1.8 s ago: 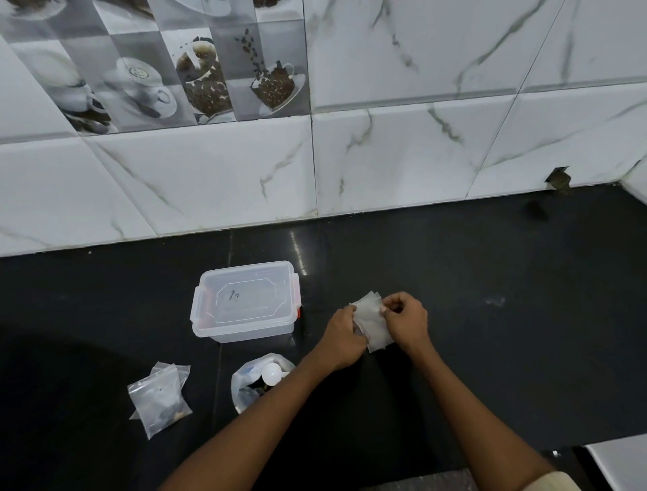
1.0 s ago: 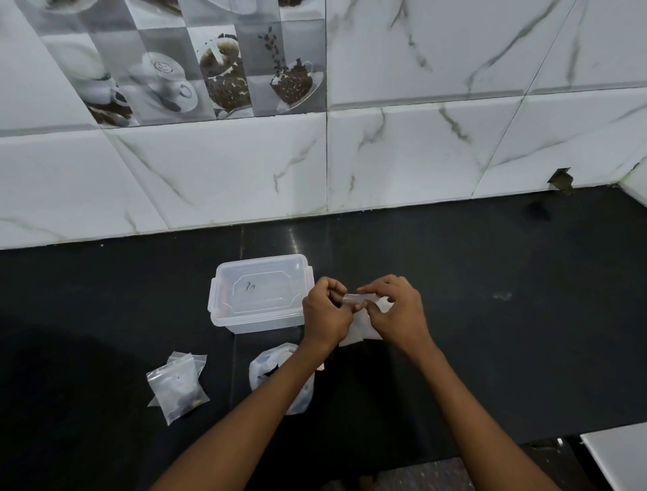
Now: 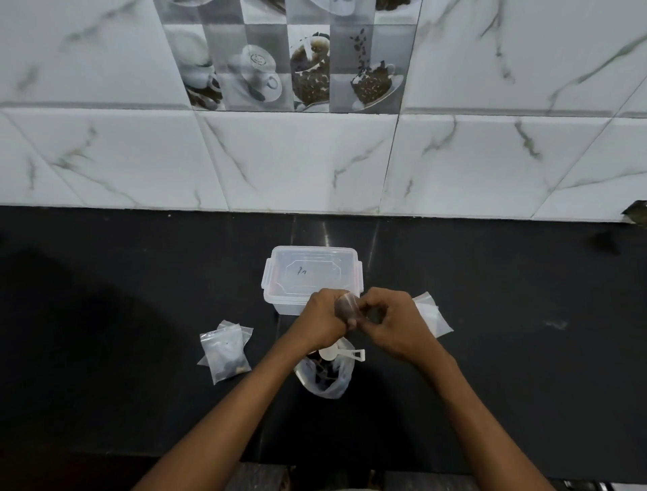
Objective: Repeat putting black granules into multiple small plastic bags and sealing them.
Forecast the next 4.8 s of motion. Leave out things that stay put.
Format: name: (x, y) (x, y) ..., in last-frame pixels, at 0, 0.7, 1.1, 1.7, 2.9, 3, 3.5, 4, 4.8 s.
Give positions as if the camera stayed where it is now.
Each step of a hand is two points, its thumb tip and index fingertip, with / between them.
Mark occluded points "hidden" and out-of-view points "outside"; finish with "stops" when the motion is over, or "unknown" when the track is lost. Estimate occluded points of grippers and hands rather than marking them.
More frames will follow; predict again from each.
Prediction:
small clear zip bag: (348, 308) (342, 314) (333, 327) (280, 337) (291, 338) (291, 337) (292, 335) (298, 334) (300, 337)
plastic bag of black granules: (325, 371) (325, 371) (325, 371) (325, 371) (326, 359) (326, 359) (328, 358) (331, 357) (332, 362)
left hand: (349, 324)/(357, 318) (338, 339)/(361, 325) (345, 357)/(357, 334) (298, 342)/(289, 337) (310, 355)/(313, 346) (313, 351)/(316, 344) (310, 354)/(317, 345) (313, 350)/(320, 336) (319, 352)/(318, 335)
right hand: (351, 320)/(350, 315) (341, 323)/(337, 322) (339, 334)/(333, 331) (354, 358)/(352, 354) (351, 365)/(350, 366) (351, 366)/(347, 366) (358, 362)/(354, 360) (362, 360)/(361, 361) (360, 365)/(360, 368)

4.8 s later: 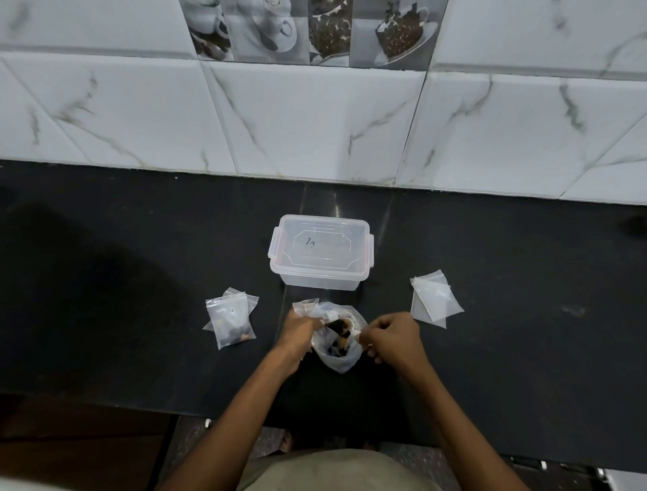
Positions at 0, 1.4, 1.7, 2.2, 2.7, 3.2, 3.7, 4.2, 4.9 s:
small clear zip bag: (305, 309) (300, 309) (298, 309) (302, 309) (308, 304) (304, 304) (290, 309) (308, 318) (302, 317)
white plastic scoop: (351, 330) (347, 329) (344, 321) (315, 298) (317, 305) (313, 301) (352, 323) (344, 332) (347, 327)
plastic bag of black granules: (338, 337) (328, 338) (326, 345) stops
left hand: (324, 325)/(324, 308) (316, 320)/(310, 305) (315, 316)/(303, 304) (317, 316)/(305, 306) (323, 312)/(308, 293) (320, 305)/(306, 289) (299, 310)/(294, 311) (330, 328)/(313, 322) (321, 326)/(305, 319)
right hand: (365, 341)/(365, 344) (369, 338)/(368, 339) (364, 330)/(362, 331) (337, 310)/(338, 310) (334, 320)/(332, 314) (334, 316)/(335, 316) (367, 332)/(365, 335) (351, 347)/(351, 350) (365, 334)/(365, 337)

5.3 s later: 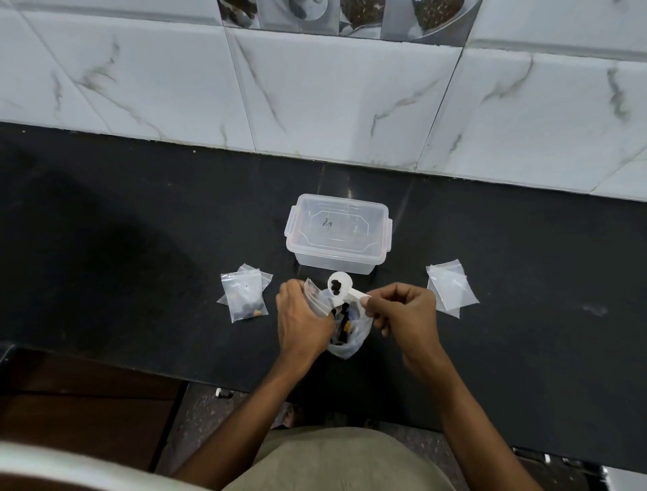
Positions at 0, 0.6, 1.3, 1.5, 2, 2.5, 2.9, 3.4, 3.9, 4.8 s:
small clear zip bag: (315, 298) (324, 292) (310, 286) (314, 286) (335, 284) (341, 295) (349, 289) (350, 286) (348, 284) (339, 298)
white plastic scoop: (348, 290) (331, 289) (361, 310) (355, 314) (364, 316) stops
left hand: (325, 300)/(310, 295) (347, 294)/(325, 279) (331, 291)/(307, 279) (336, 289)/(312, 278) (364, 280)/(342, 276) (341, 260)/(335, 280) (338, 305)/(337, 293) (330, 312)/(334, 289) (339, 282)/(335, 269) (330, 294)/(329, 290)
right hand: (365, 302)/(368, 303) (353, 307)/(357, 311) (374, 313)/(372, 315) (357, 317)/(362, 312) (342, 302)/(339, 281) (357, 282)/(349, 281) (369, 275)/(363, 276) (370, 276)/(365, 273) (365, 281)/(361, 278) (340, 294)/(341, 295)

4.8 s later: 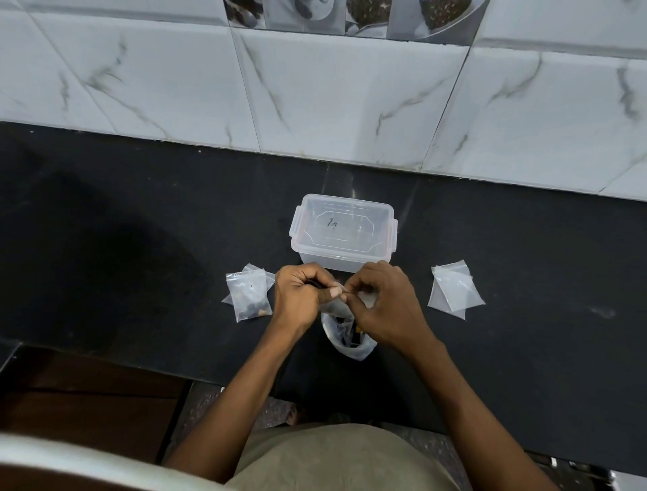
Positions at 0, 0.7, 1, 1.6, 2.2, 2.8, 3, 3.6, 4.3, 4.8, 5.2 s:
small clear zip bag: (344, 299) (324, 292) (303, 291) (258, 305) (253, 300) stops
small clear zip bag: (458, 286) (458, 286) (458, 286) (458, 286) (458, 286) (458, 286) (449, 279) (454, 283) (442, 264) (427, 261) (407, 254)
left hand: (335, 294)/(334, 291) (311, 281)/(312, 273) (286, 284)/(287, 277) (237, 299)/(236, 295) (226, 307)/(223, 291) (378, 279)/(387, 273) (432, 299)/(437, 290) (443, 306)/(446, 302) (447, 257)/(439, 257) (434, 249)/(423, 249) (420, 272)/(421, 262)
right hand: (345, 295)/(346, 295) (334, 284)/(338, 288) (315, 285)/(321, 288) (269, 287)/(277, 290) (258, 285)/(260, 272) (392, 281)/(386, 277) (446, 296)/(450, 283) (475, 299)/(475, 295) (453, 268)/(457, 247) (447, 258)/(450, 256) (423, 260)/(425, 258)

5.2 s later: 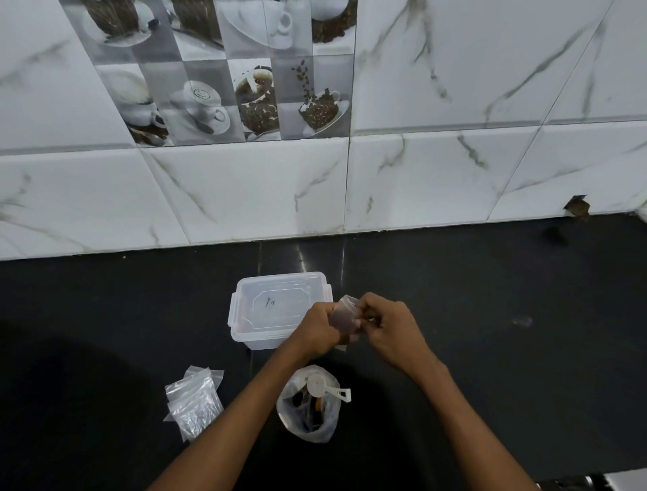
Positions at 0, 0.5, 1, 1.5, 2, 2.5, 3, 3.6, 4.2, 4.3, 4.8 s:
small clear zip bag: (346, 315) (306, 332) (276, 373) (278, 370) (267, 369) (271, 369) (265, 367) (258, 376) (251, 385) stops
white plastic scoop: (327, 389) (327, 389) (324, 388) (319, 389) (316, 396) (315, 388) (312, 392) (315, 392) (309, 396) (308, 397) (305, 403)
plastic bag of black granules: (309, 404) (309, 404) (309, 404) (313, 402) (306, 402) (303, 405) (296, 404) (299, 396) (293, 398) stops
left hand: (358, 332)/(357, 322) (322, 349)/(322, 337) (292, 384)/(274, 380) (301, 385)/(287, 374) (289, 381)/(282, 374) (286, 385)/(278, 369) (290, 378)/(285, 377) (269, 375)/(264, 385) (282, 381)/(268, 395) (275, 383)/(262, 399) (278, 397)/(271, 399)
right hand: (357, 321)/(358, 319) (337, 334)/(338, 323) (338, 396)/(333, 392) (337, 400)/(330, 396) (325, 408)/(323, 404) (328, 391)/(328, 398) (330, 410)/(330, 413) (329, 403)/(332, 407) (326, 408)/(329, 415) (321, 410)/(324, 414) (320, 412)/(318, 414)

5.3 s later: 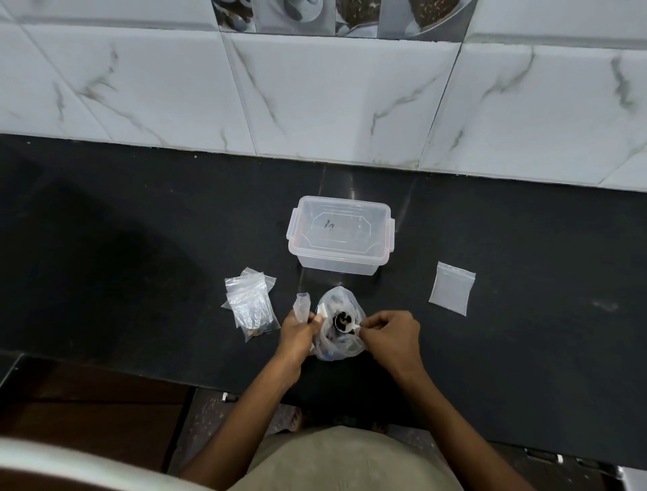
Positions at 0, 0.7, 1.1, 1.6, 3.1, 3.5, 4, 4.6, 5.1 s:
small clear zip bag: (301, 308) (299, 299) (300, 301) (303, 300) (332, 290) (331, 286) (326, 290) (297, 299) (306, 319)
white plastic scoop: (349, 324) (355, 326) (353, 329) (352, 327) (342, 288) (339, 282) (335, 286) (358, 296) (348, 313)
plastic bag of black granules: (339, 324) (340, 324) (338, 327) (340, 326) (339, 328) (339, 328) (339, 328) (339, 328) (326, 319)
left hand: (319, 320)/(316, 325) (321, 317)/(324, 314) (313, 316)/(317, 316) (318, 315)/(322, 316) (350, 297)/(332, 278) (352, 289)/(331, 272) (350, 293)/(326, 274) (311, 304)/(306, 296) (327, 330)/(317, 328)
right hand: (363, 333)/(358, 329) (365, 336)/(362, 334) (369, 340)/(363, 336) (368, 333)/(364, 331) (355, 302)/(353, 294) (361, 303)/(364, 302) (357, 305)/(358, 308) (372, 302)/(374, 300) (359, 328)/(361, 334)

